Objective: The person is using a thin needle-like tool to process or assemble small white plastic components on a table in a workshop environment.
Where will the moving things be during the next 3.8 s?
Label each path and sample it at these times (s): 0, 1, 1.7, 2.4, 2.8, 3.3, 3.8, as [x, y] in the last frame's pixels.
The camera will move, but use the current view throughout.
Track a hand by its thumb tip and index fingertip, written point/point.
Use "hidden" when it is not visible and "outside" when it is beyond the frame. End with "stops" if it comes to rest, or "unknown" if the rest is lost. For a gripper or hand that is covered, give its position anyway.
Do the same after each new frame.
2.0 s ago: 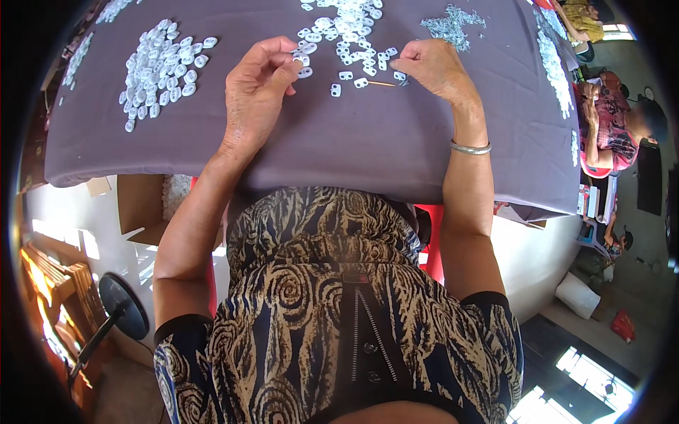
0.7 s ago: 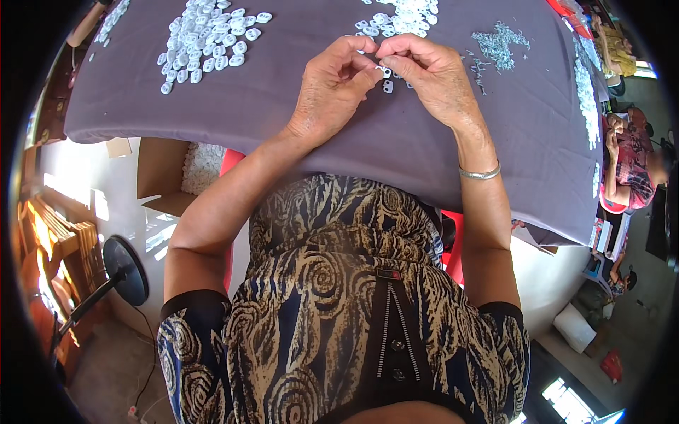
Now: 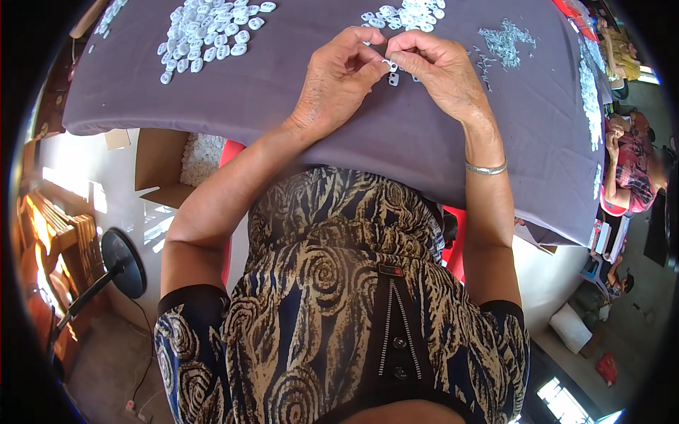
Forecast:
small white rectangular two-hole plastic insert: [392, 66] [386, 66] [355, 31] [381, 62] [388, 70] stops
tiny metal spring: [386, 59] [384, 57] [354, 23] [382, 54] [388, 61] stops
left hand: [385, 64]/[383, 43] [380, 64]/[375, 44] [347, 34]/[341, 12] [374, 63]/[373, 37] [378, 66]/[379, 43] stops
right hand: [394, 54]/[390, 53] [391, 50]/[393, 54] [368, 57]/[368, 48] [397, 41]/[391, 38] [396, 46]/[389, 41] stops

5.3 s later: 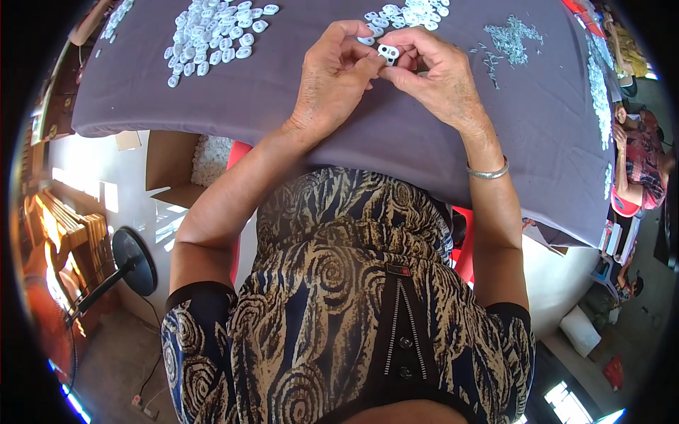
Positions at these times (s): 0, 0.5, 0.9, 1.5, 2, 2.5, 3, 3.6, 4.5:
small white rectangular two-hole plastic insert: [387, 60] [391, 63] [389, 67] [376, 60] [366, 55] hidden hidden hidden hidden
white oval two-hole plastic shell: [388, 51] [396, 56] [389, 57] [376, 54] [366, 52] hidden hidden hidden hidden
small white rectangular two-hole plastic insert: hidden hidden hidden hidden hidden hidden hidden [409, 66] [379, 54]
white oval two-hole plastic shell: hidden hidden hidden hidden hidden hidden [370, 34] [382, 55] [382, 55]
left hand: [378, 57]/[371, 36] [382, 51]/[382, 34] [382, 55]/[379, 38] [382, 64]/[386, 48] [354, 44]/[363, 33] [271, 10]/outside [329, 29]/[327, 12] [331, 30]/[331, 15] [383, 61]/[379, 34]
right hand: [388, 66]/[384, 47] [391, 66]/[388, 44] [383, 73]/[382, 47] [379, 81]/[398, 76] [392, 59]/[405, 57] [433, 34]/[432, 33] [380, 36]/[375, 24] [417, 55]/[420, 53] [391, 53]/[387, 51]

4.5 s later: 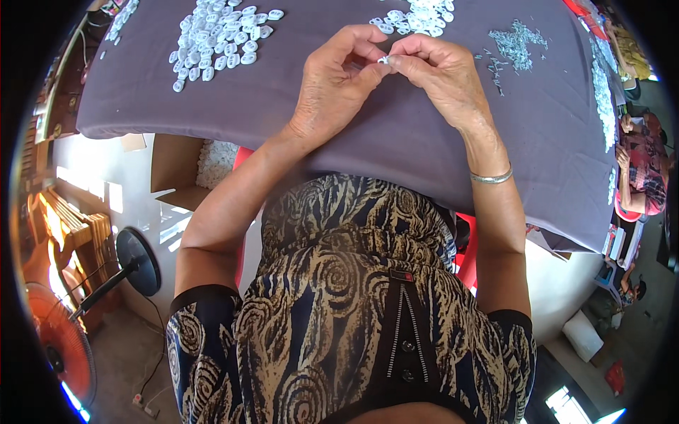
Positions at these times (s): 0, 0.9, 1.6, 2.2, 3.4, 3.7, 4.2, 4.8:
small white rectangular two-hole plastic insert: [384, 60] [374, 56] [389, 68] [394, 70] [392, 69] [385, 61] [363, 47] [355, 42]
tiny metal spring: hidden hidden hidden [391, 60] [388, 62] [383, 55] [371, 46] [354, 35]
left hand: [388, 68]/[384, 41] [373, 59]/[375, 34] [383, 69]/[385, 43] [388, 71]/[389, 43] [385, 71]/[383, 46] [383, 66]/[375, 41] [357, 52]/[353, 28] [348, 44]/[347, 21]
right hand: [396, 60]/[392, 57] [421, 54]/[419, 53] [479, 75]/[481, 73] [398, 51]/[393, 51] [391, 56]/[388, 56] [388, 56]/[390, 56] [403, 46]/[400, 43] [386, 69]/[388, 55]

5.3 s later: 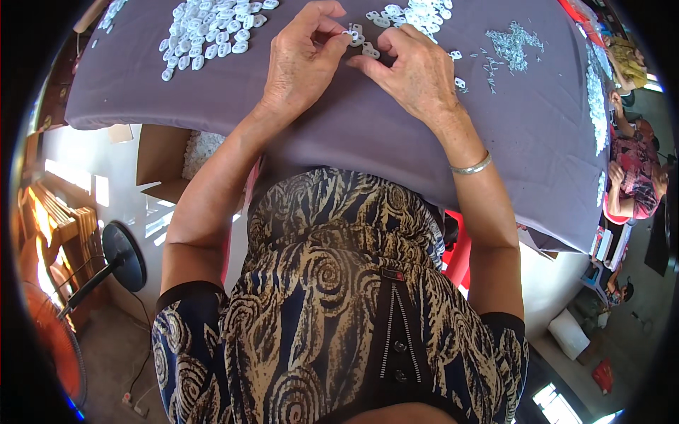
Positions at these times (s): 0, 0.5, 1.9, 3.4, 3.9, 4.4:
small white rectangular two-hole plastic insert: [351, 35] [351, 34] [357, 39] [385, 72] [381, 66] [388, 70]
white oval two-hole plastic shell: [378, 60] [377, 65] [387, 71] [385, 56] [382, 58] [387, 62]
tiny metal spring: [351, 26] [350, 26] [357, 31] [384, 65] hidden hidden
left hand: [345, 37]/[344, 14] [345, 36]/[343, 14] [349, 40]/[350, 22] [377, 72]/[381, 40] [375, 69]/[380, 38] [380, 65]/[385, 42]
right hand: [371, 56]/[386, 48] [380, 64]/[399, 63] [390, 74]/[390, 63] [396, 54]/[390, 46] [387, 64]/[387, 57] [387, 77]/[392, 59]

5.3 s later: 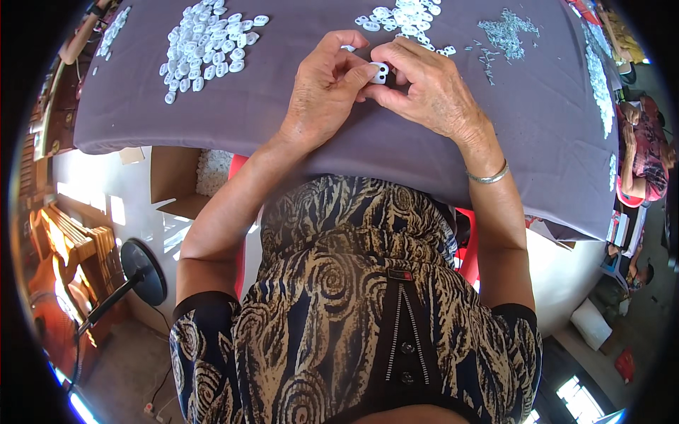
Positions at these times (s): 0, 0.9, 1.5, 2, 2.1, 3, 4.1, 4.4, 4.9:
small white rectangular two-hole plastic insert: [379, 77] [344, 51] hidden hidden hidden hidden hidden hidden hidden
white oval two-hole plastic shell: [379, 70] [344, 49] hidden hidden hidden hidden hidden hidden hidden
white oval two-hole plastic shell: hidden hidden [347, 48] [366, 65] stops
small white rectangular two-hole plastic insert: hidden hidden hidden hidden hidden [375, 50] [367, 58] [369, 67] [361, 60]
left hand: [373, 67]/[370, 45] [334, 48]/[337, 29] [297, 27]/[296, 10] [319, 39]/[320, 24] [322, 40]/[323, 25] [352, 53]/[354, 40] [360, 61]/[366, 47] [361, 69]/[369, 37] [355, 65]/[360, 40]
right hand: [376, 83]/[377, 61] [372, 70]/[390, 64] [380, 37]/[375, 29] [379, 60]/[375, 49] [383, 44]/[382, 36] [383, 49]/[384, 49] [382, 60]/[380, 51] [383, 68]/[382, 62] [373, 63]/[372, 64]

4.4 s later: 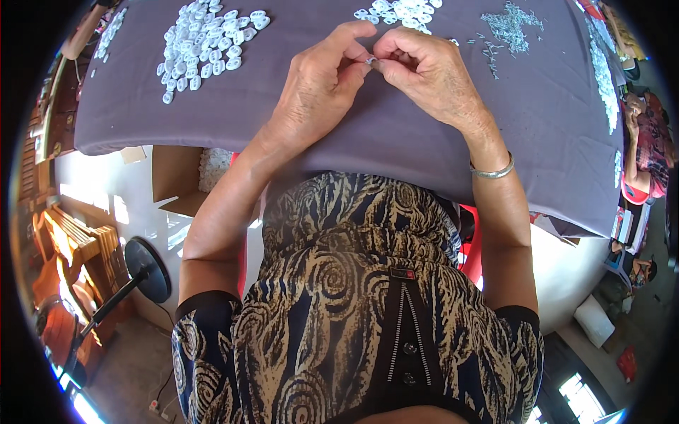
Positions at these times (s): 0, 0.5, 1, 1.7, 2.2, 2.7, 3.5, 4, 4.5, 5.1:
left hand: [362, 64]/[369, 32] [356, 60]/[360, 34] [367, 64]/[372, 38] [370, 70]/[376, 49] [371, 70]/[377, 51] unknown
right hand: [385, 62]/[383, 56] [374, 58]/[373, 59] [461, 56]/[461, 55] [473, 83]/[478, 83] [479, 77]/[480, 79] [476, 78]/[477, 76] [474, 79]/[476, 78] stops

